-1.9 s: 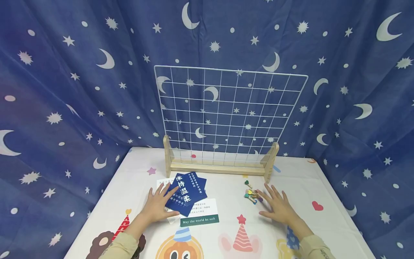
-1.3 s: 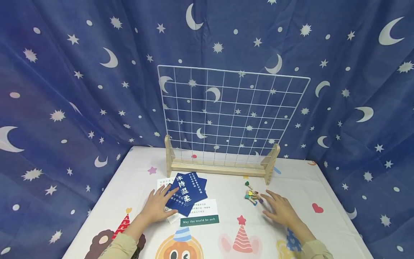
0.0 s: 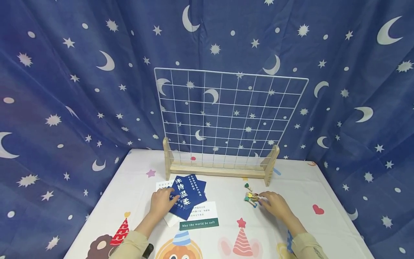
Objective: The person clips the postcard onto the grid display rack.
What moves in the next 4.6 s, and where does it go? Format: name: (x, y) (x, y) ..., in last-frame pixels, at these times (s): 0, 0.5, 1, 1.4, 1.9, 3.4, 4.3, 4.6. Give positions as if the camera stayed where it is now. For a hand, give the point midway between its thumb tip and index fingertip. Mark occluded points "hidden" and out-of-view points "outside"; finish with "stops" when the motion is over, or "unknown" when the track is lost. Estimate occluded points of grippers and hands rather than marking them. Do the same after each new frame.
left hand: (176, 194) (182, 188) (186, 185) (186, 185) (183, 185) (180, 184) stops
right hand: (259, 198) (256, 195) (251, 186) (249, 183) (249, 183) (247, 184) stops

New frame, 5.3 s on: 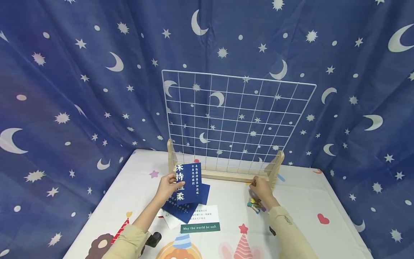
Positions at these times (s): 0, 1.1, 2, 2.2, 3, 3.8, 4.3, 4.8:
blue postcard with 保持温柔 text: (188, 183) (184, 175) (181, 166) (180, 161) (179, 144) (178, 126) (179, 119) (176, 112)
wooden clip with green decoration: (251, 185) (250, 181) (250, 181) (250, 180) (245, 174) (231, 158) (220, 137) (209, 106)
left hand: (182, 181) (177, 174) (173, 163) (172, 159) (169, 144) (168, 124) (168, 114) (166, 109)
right hand: (251, 186) (250, 181) (252, 181) (251, 180) (244, 174) (231, 156) (222, 136) (212, 103)

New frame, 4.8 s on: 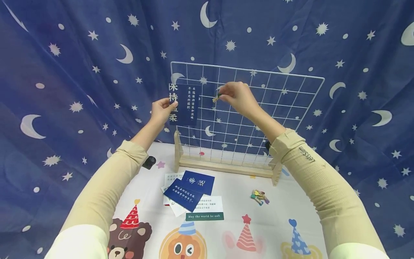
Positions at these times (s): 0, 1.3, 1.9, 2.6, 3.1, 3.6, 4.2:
blue postcard with 保持温柔 text: (184, 105) (182, 95) (185, 94) stops
wooden clip with green decoration: (216, 99) (199, 76) stops
left hand: (174, 101) (176, 92) (177, 91) (180, 92) (177, 92) (178, 91) (176, 94)
right hand: (219, 96) (199, 71) (200, 71) (200, 73) (202, 72) (209, 78) (213, 89)

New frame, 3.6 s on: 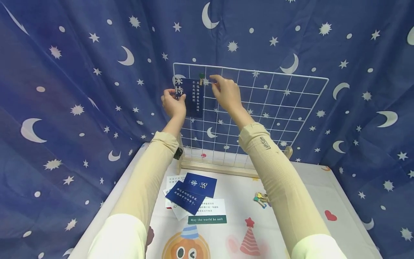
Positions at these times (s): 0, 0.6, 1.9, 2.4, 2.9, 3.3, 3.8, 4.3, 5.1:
left hand: (179, 93) (177, 96) (191, 122) (191, 133) (190, 155) (191, 164) (191, 176) (192, 178) (190, 185)
right hand: (211, 80) (216, 91) (223, 126) (240, 136) (256, 158) (258, 172) (264, 187) (268, 193) (271, 197)

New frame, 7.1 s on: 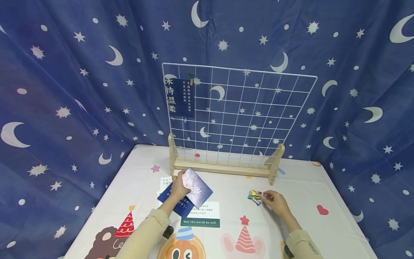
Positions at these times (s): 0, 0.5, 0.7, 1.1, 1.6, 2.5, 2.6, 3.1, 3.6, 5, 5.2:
blue postcard with 幸运 text: (195, 188) (200, 187) (202, 184) (203, 186) (202, 182) (201, 179) (201, 176) (201, 174) (202, 172) (199, 161) (200, 157)
wooden clip with purple decoration: (263, 196) (262, 197) (263, 197) (261, 197) (261, 194) (263, 191) (263, 189) (260, 182) (258, 178) (246, 171) (245, 170)
left hand: (187, 181) (190, 178) (191, 177) (196, 181) (197, 172) (196, 170) (196, 169) (195, 166) (196, 163) (194, 152) (194, 148)
right hand: (263, 197) (262, 197) (262, 198) (261, 198) (260, 198) (262, 188) (262, 186) (259, 182) (256, 177) (247, 172) (247, 170)

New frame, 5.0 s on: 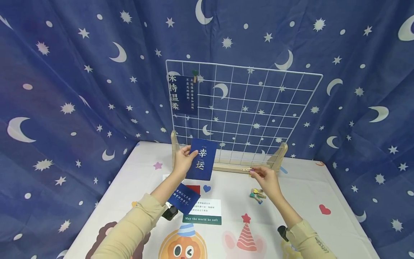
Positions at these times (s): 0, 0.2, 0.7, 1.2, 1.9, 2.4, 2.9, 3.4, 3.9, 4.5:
blue postcard with 幸运 text: (201, 159) (203, 155) (207, 148) (210, 140) (211, 131) (216, 120) (215, 112) (216, 106) (216, 98) (216, 95)
wooden clip with purple decoration: (249, 170) (248, 168) (245, 163) (245, 146) (244, 127) (244, 109) (242, 95) (241, 86) (239, 80) (238, 78)
left hand: (197, 150) (196, 146) (200, 140) (203, 133) (203, 124) (206, 114) (205, 105) (205, 99) (205, 91) (204, 88)
right hand: (250, 171) (250, 169) (247, 163) (249, 146) (247, 126) (248, 107) (245, 95) (244, 84) (241, 76) (242, 75)

